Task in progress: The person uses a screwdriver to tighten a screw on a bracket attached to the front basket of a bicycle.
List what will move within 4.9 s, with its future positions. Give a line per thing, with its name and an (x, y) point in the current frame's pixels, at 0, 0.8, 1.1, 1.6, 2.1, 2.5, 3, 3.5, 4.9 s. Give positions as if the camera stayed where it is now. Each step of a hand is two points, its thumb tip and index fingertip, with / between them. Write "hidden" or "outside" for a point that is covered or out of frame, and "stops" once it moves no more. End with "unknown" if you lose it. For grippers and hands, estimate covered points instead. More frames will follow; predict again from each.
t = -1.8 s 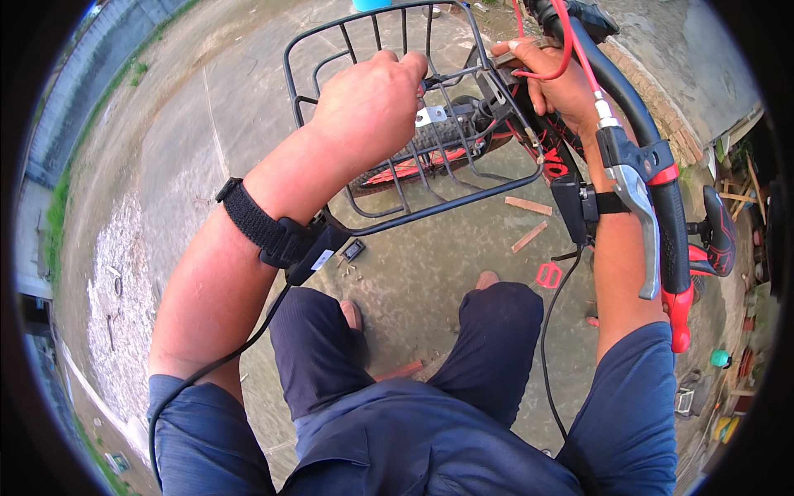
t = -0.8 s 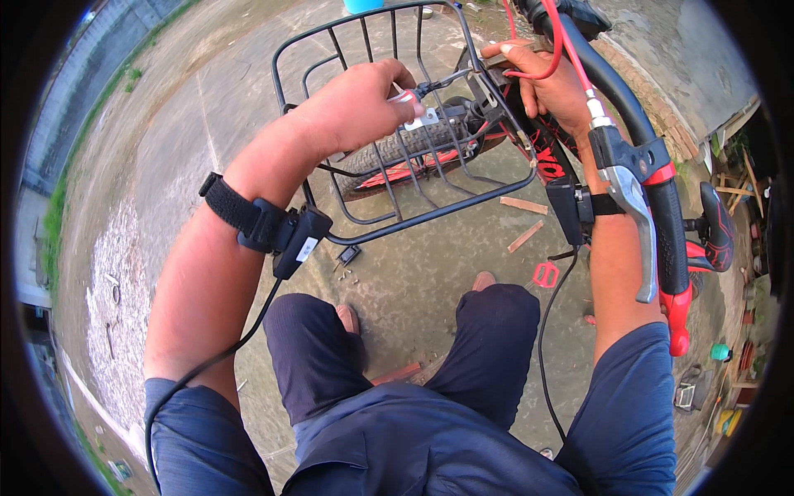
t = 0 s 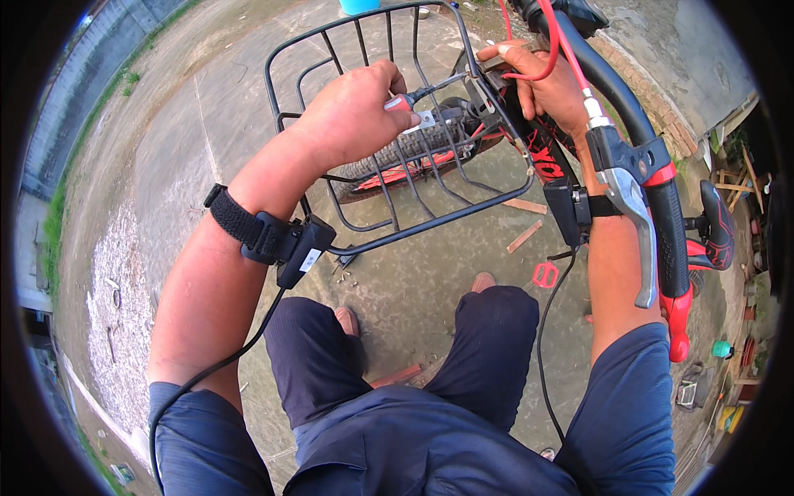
flag-patterned screwdriver: (403, 102) (406, 105) (417, 95) (424, 94) (426, 91) (391, 117) (459, 75) (455, 68) (451, 75)
left hand: (415, 113)/(394, 94) (415, 105)/(401, 94) (425, 106)/(408, 106) (430, 105)/(412, 106) (431, 102)/(414, 86) (438, 86)/(432, 99) (433, 88)/(428, 86) (421, 74)/(414, 76) (446, 84)/(428, 78)
right hand: (508, 47)/(484, 58) (508, 47)/(482, 56) (507, 48)/(483, 59) (512, 46)/(483, 56) (504, 43)/(479, 55) (517, 36)/(501, 59) (519, 41)/(503, 62) (515, 39)/(496, 59) (500, 48)/(482, 53)

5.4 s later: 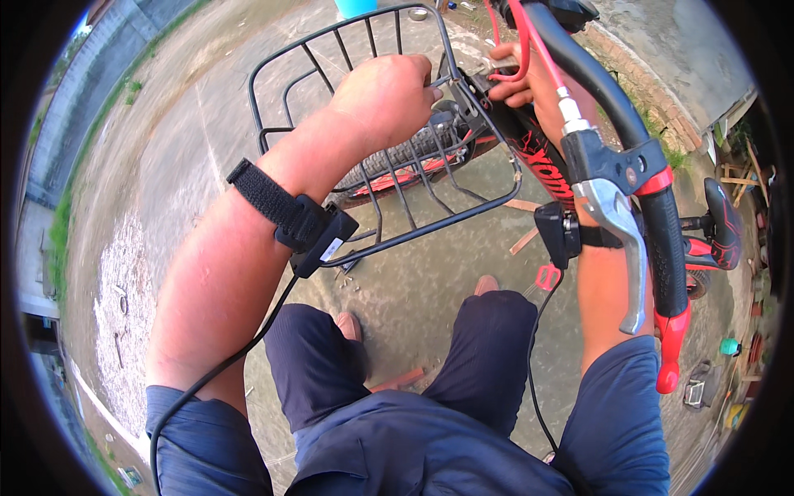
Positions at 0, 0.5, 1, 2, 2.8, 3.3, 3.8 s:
flag-patterned screwdriver: (437, 83) (437, 86) (429, 81) (410, 186) (332, 159) (351, 158) (377, 120)
small silver wrench: hidden (532, 121) hidden hidden hidden (475, 167) (505, 138)
black wire bicycle basket: (387, 139) (387, 139) (387, 139) (387, 139) (387, 118) (380, 111) (365, 132)
left hand: (437, 91)/(415, 88) (438, 95)/(418, 92) (428, 91)/(407, 89) (435, 195)/(449, 191) (348, 211)/(336, 164) (344, 209)/(337, 154) (349, 161)/(362, 117)
right hand: (519, 44)/(496, 54) (510, 124)/(494, 114) (520, 142)/(514, 142) (528, 187)/(509, 178) (496, 108)/(469, 114) (476, 107)/(465, 86) (491, 107)/(486, 80)

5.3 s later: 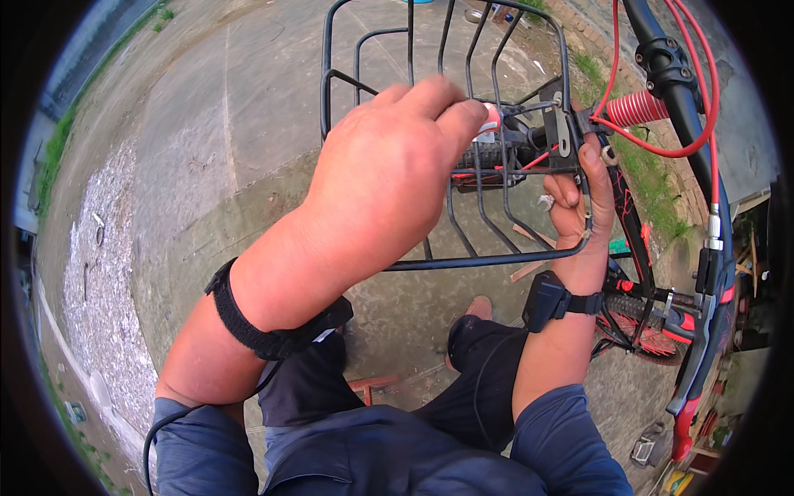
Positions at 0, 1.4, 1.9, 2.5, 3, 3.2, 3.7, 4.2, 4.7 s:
flag-patterned screwdriver: (491, 117) (489, 118) (487, 116) (470, 101) (476, 104) (494, 103) (483, 105) (498, 105) (485, 106)
left hand: (435, 147)/(478, 111) (473, 128)/(458, 94) (479, 133)/(465, 106) (480, 106)/(462, 85) (495, 114)/(466, 105) (493, 113)/(468, 115) (493, 123)/(472, 103) (497, 116)/(481, 111) (500, 109)/(482, 101)
right hand: (590, 147)/(570, 110) (579, 144)/(563, 111) (576, 141)/(559, 108) (575, 140)/(559, 108) (578, 139)/(563, 108) (575, 142)/(561, 111) stops

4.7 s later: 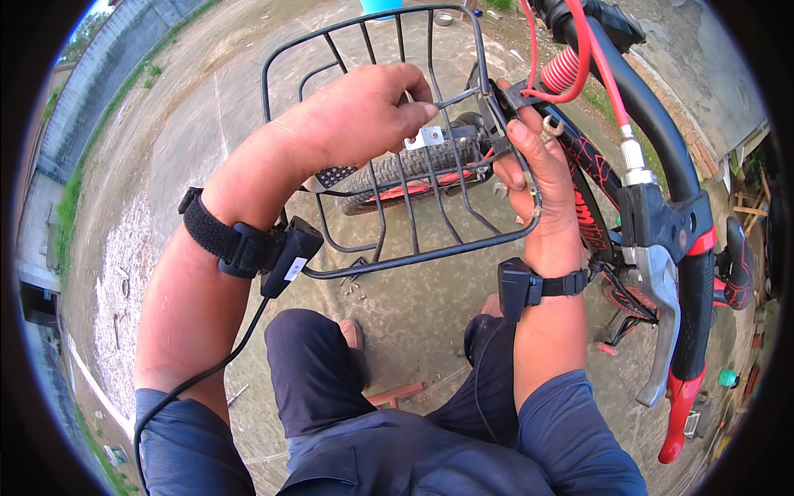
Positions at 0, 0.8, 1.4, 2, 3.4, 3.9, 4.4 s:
flag-patterned screwdriver: (416, 114) (397, 156) (454, 99) (457, 100) (407, 167) (395, 183) (365, 207)
small silver wrench: (527, 159) (527, 156) (533, 156) (525, 162) (544, 133) (537, 137) (514, 138)
black wire bicycle basket: (401, 145) (399, 146) (399, 150) (401, 151) (396, 155) (385, 156) (385, 158)
left hand: (429, 113)/(414, 110) (446, 107)/(448, 127) (443, 106)/(430, 101) (450, 105)/(432, 99) (469, 85)/(464, 109) (479, 102)/(452, 115) (441, 120)/(427, 129)
right hand: (511, 125)/(500, 95) (508, 125)/(498, 95) (511, 126)/(497, 97) (510, 128)/(498, 99) (503, 131)/(495, 94) (506, 107)/(497, 90) (502, 108)/(493, 95)

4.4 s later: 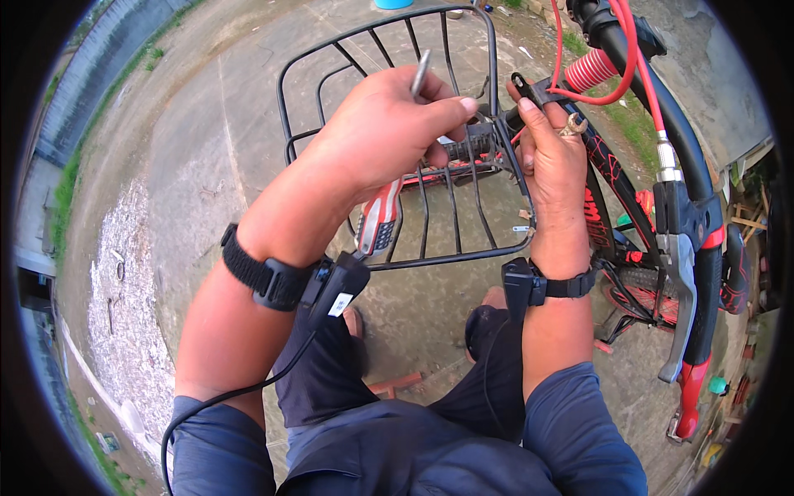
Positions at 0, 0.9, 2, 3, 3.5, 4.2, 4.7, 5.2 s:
flag-patterned screwdriver: (390, 188) (310, 254) (295, 334) (339, 390) (366, 378) (263, 268) (264, 257) (186, 191)
small silver wrench: (571, 128) (520, 170) hidden (440, 312) (405, 312) stops
black wire bicycle basket: (407, 143) (428, 173) (415, 161) (415, 161) (415, 161) (409, 149) stops
left hand: (473, 108)/(455, 116) (323, 155)/(340, 152) (290, 277)/(296, 277) (361, 356)/(366, 354) (365, 396)/(371, 372) (273, 305)/(262, 259) (273, 294)/(260, 248) (188, 244)/(170, 200)
right hand: (525, 101)/(515, 89) (524, 105)/(519, 101) (487, 243)/(488, 244) (426, 305)/(429, 298) (468, 236)/(468, 224) (509, 155)/(492, 140) (474, 161)/(456, 151) (481, 147)/(450, 131)

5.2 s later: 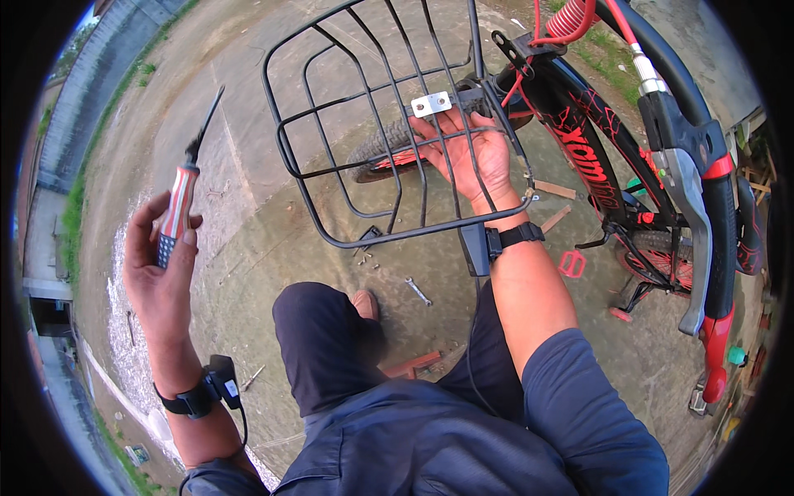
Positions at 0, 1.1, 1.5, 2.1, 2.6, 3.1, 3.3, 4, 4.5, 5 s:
flag-patterned screwdriver: (185, 184) (424, 110) (455, 99) (462, 91) (469, 83) (460, 79) (461, 67) (443, 55) (442, 52) (469, 75)
left hand: (191, 234)/(170, 195) (419, 125)/(430, 97) (408, 128)/(436, 110) (430, 105)/(475, 97) (469, 101)/(476, 60) (463, 104)/(469, 55) (465, 88)/(455, 42) (452, 76)/(442, 27) (444, 67)/(460, 27) (467, 91)/(485, 60)
right hand: (476, 113)/(442, 100) (479, 103)/(442, 99) (482, 102)/(448, 100) (482, 100)/(452, 95) stops

